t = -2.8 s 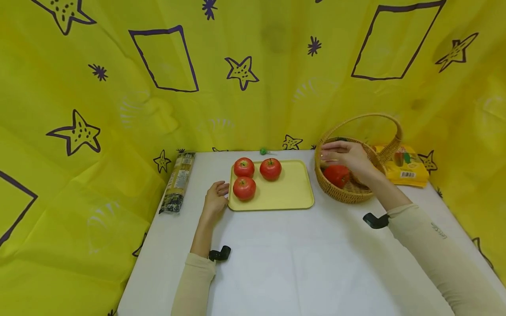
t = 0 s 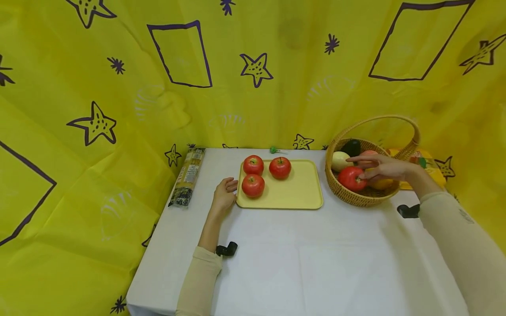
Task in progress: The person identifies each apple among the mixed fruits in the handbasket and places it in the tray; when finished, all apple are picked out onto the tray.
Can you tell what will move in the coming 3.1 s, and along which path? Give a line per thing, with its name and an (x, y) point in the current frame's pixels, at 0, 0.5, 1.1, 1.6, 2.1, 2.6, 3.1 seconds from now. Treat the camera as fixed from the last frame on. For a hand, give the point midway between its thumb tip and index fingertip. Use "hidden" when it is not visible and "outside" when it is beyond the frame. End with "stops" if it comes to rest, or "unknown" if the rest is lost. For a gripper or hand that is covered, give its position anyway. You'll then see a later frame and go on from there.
red apple: (353, 179) (355, 170) (349, 166) (335, 170) (318, 172) (303, 175) (292, 178)
right hand: (359, 169) (365, 158) (362, 155) (346, 159) (329, 162) (311, 165) (300, 169)

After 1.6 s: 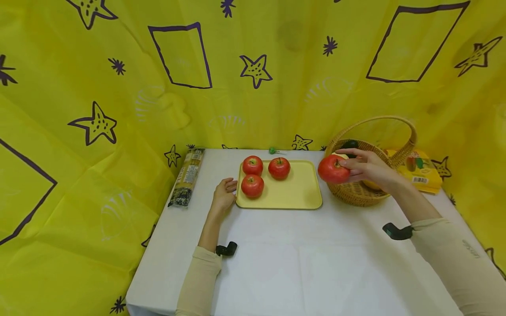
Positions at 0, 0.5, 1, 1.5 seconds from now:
red apple: (334, 169) (317, 172) (302, 175) (291, 178)
right hand: (344, 159) (328, 162) (310, 165) (299, 170)

